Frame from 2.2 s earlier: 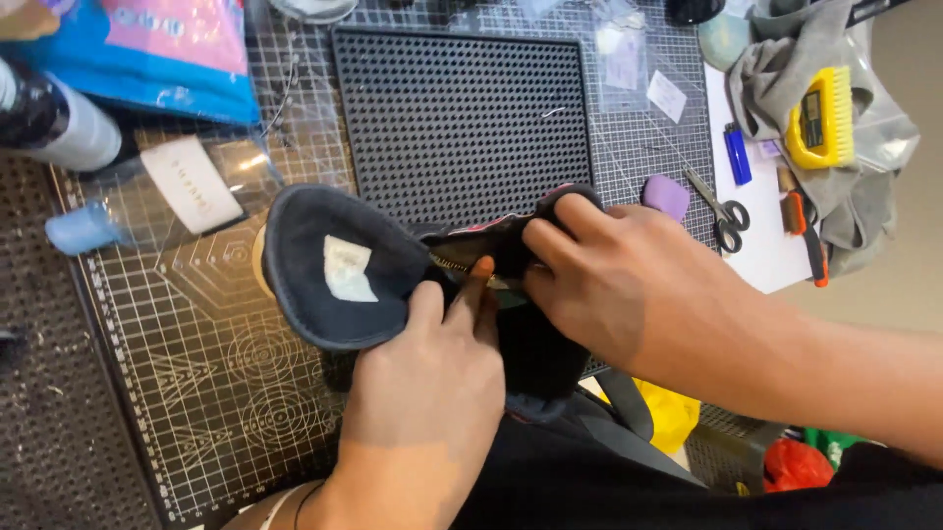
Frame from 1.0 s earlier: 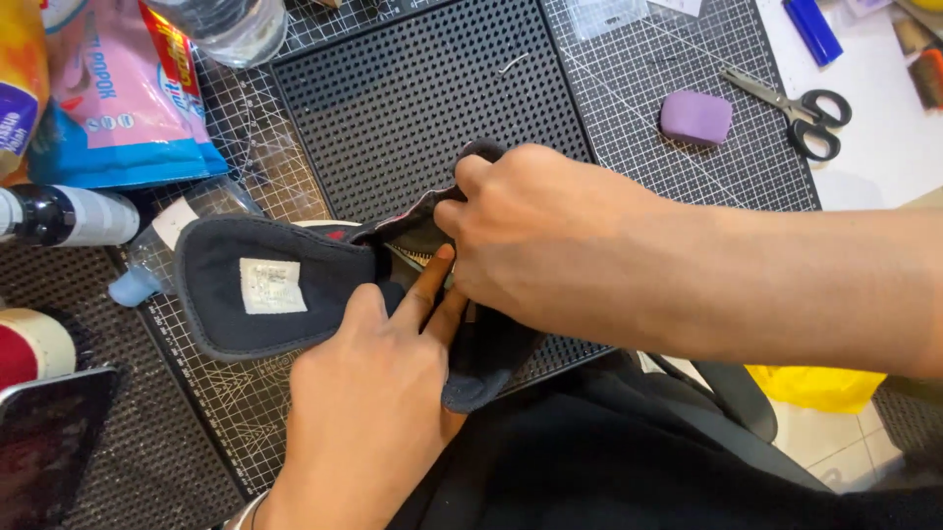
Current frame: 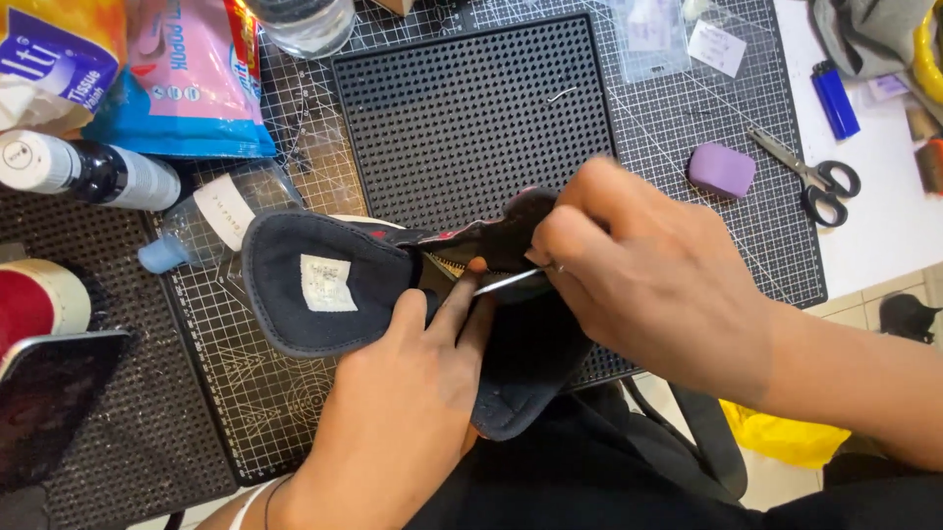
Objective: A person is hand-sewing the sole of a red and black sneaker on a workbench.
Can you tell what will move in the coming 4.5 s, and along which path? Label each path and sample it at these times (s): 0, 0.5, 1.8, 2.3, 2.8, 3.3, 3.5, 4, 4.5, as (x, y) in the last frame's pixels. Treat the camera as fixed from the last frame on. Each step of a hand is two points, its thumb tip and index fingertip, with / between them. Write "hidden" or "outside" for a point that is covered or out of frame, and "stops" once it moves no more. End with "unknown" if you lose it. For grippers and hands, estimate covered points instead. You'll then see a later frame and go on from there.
red and black sneaker: (420, 287) (425, 288) (406, 292) (412, 283) (457, 288) (486, 191) (502, 178) (457, 186) (448, 213)
wooden-handled sewing awl: (533, 272) (556, 258) hidden (487, 286) (633, 231) (709, 210) (708, 169) (665, 158) (644, 192)
left hand: (457, 364)/(488, 275) (462, 362)/(474, 287) (449, 347)/(461, 279) (470, 378)/(473, 281) (452, 413)/(489, 348) (563, 273)/(535, 251) (564, 248)/(549, 248) (529, 212)/(512, 229) (519, 221)/(500, 244)
right hand: (555, 239)/(569, 238) (603, 280)/(589, 258) (539, 280)/(560, 293) (522, 274)/(519, 265) (557, 235)/(613, 233) (636, 200)/(694, 203) (634, 170)/(681, 157) (585, 177)/(630, 146) (571, 208)/(620, 180)

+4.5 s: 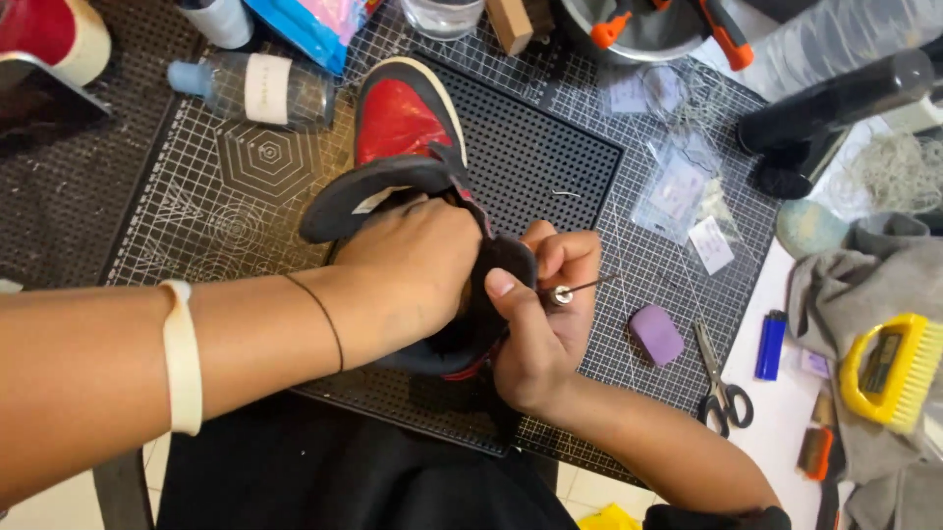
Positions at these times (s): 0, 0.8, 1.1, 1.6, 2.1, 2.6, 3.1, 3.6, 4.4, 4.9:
red and black sneaker: (420, 213) (393, 233) (395, 233) (384, 236) (417, 244) (436, 250) (458, 257) (438, 228) (387, 205) (398, 228)
wooden-handled sewing awl: (558, 296) (530, 334) (542, 327) (527, 326) (555, 290) (576, 269) (583, 277) (579, 275) (553, 306) hidden
left hand: (470, 261)/(447, 269) (442, 331)/(420, 318) (450, 320)/(421, 303) (469, 289)/(444, 295) (458, 313)/(447, 300) (446, 277)/(441, 283) (459, 297)/(466, 290) (481, 329)/(477, 278) (398, 346)/(403, 209) (384, 349)/(403, 265)
right hand: (501, 269)/(550, 276) (466, 296)/(521, 303) (483, 294)/(537, 302) (474, 292)/(526, 304) (507, 260)/(553, 275) (545, 258)/(578, 262) (557, 265)/(588, 272) (536, 258)/(568, 259) (528, 304)/(549, 301) (389, 257)/(397, 232)

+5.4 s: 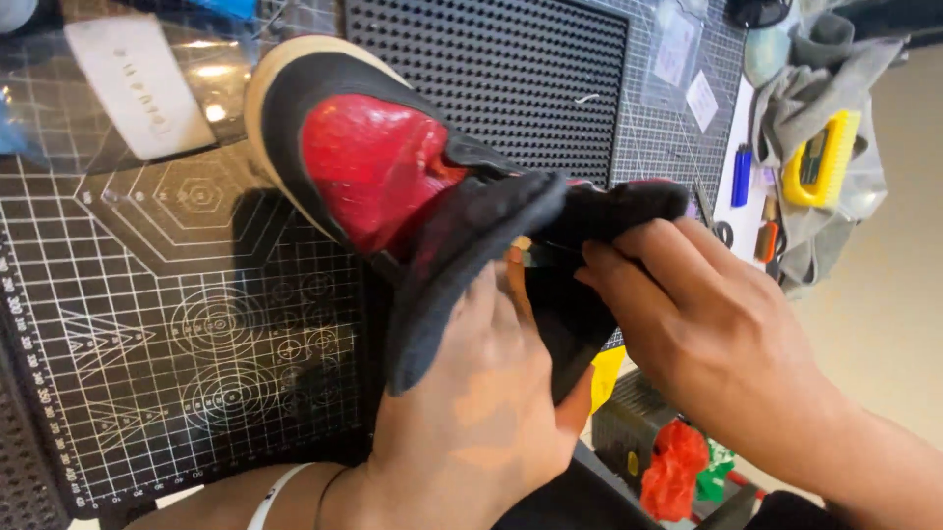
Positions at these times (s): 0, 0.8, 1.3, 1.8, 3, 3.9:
left hand: (604, 383)/(500, 272) (611, 371)/(524, 255) (613, 367)/(542, 252) (605, 383)/(511, 246) (603, 380)/(527, 235) (597, 378)/(509, 226)
right hand: (614, 271)/(594, 260) (645, 271)/(618, 252) (625, 271)/(609, 246) (613, 249)/(595, 252) (639, 243)/(624, 268) (594, 258)/(614, 234)

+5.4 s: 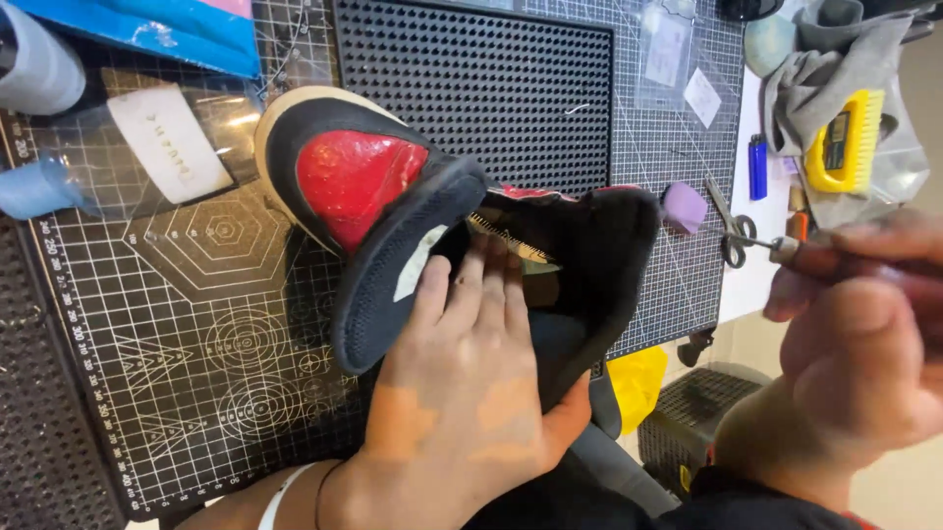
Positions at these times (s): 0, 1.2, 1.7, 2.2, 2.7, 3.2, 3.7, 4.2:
wooden-handled sewing awl: (818, 258) (582, 238) (643, 228) (659, 246) (573, 233) (549, 220) (569, 235) hidden
left hand: (595, 382)/(507, 271) (607, 361)/(518, 298) (599, 363)/(501, 278) (600, 368)/(492, 284) (596, 377)/(525, 288) (606, 367)/(533, 266) (605, 376)/(501, 338) (608, 372)/(504, 297)
right hand: (832, 279)/(823, 247) (598, 260)/(598, 231) (617, 222)/(646, 220) (632, 245)/(648, 238) (584, 256)/(580, 216) (572, 233)/(606, 248) (637, 290)/(634, 297) (513, 247)/(531, 244)

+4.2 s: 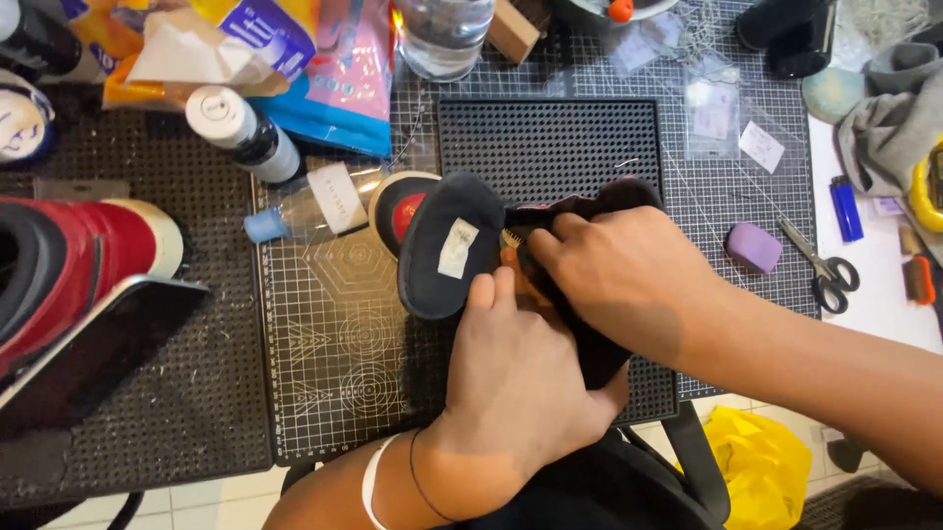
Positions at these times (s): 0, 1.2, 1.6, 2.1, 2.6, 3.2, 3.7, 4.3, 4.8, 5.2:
red and black sneaker: (508, 258) (509, 256) (510, 256) (521, 272) (532, 266) (534, 314) (537, 305) (540, 311) (571, 327) (605, 333)
left hand: (631, 365)/(545, 303) (629, 361)/(565, 299) (634, 365)/(561, 322) (625, 359)/(571, 288) (583, 327)/(550, 308) (525, 309)/(526, 321) (526, 308)/(522, 319) (517, 293)/(520, 297) (546, 306)/(544, 309) (642, 315)/(628, 343)
right hand: (549, 262)/(565, 261) (553, 256)/(553, 248) (531, 263)/(548, 259) (632, 221)/(674, 168) (621, 271)/(643, 270) (650, 349)/(636, 310) (662, 339)/(646, 308) (650, 333)/(631, 304) (657, 315)/(647, 294) (652, 327)/(636, 300)

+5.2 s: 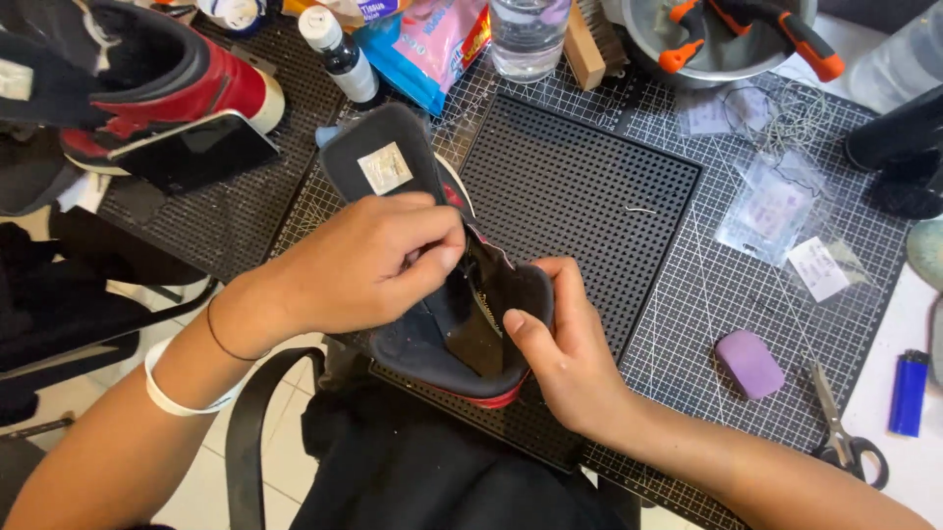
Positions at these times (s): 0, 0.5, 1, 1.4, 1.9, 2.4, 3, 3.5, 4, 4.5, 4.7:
red and black sneaker: (449, 272) (423, 245) (439, 232) (426, 201) (448, 240) (448, 252) (477, 244) (479, 271) (473, 263) (469, 252) (479, 241)
left hand: (456, 248)/(438, 268) (345, 298)/(407, 286) (412, 282)/(437, 274) (406, 305)/(440, 303) (493, 324)/(492, 318) (501, 273)/(505, 280) (542, 287)/(534, 292) (514, 304)/(520, 291) (501, 314)/(507, 307) (526, 315)/(517, 308) (517, 329)/(503, 324)
right hand: (515, 311)/(526, 291) (559, 253)/(545, 249) (514, 257)/(524, 220) (596, 170)/(567, 195) (549, 250)/(550, 227) (552, 253)/(552, 236) (584, 261)/(578, 241) (606, 262)/(604, 236) (600, 257)/(599, 229) (596, 258)/(582, 242) (605, 257)/(584, 234)

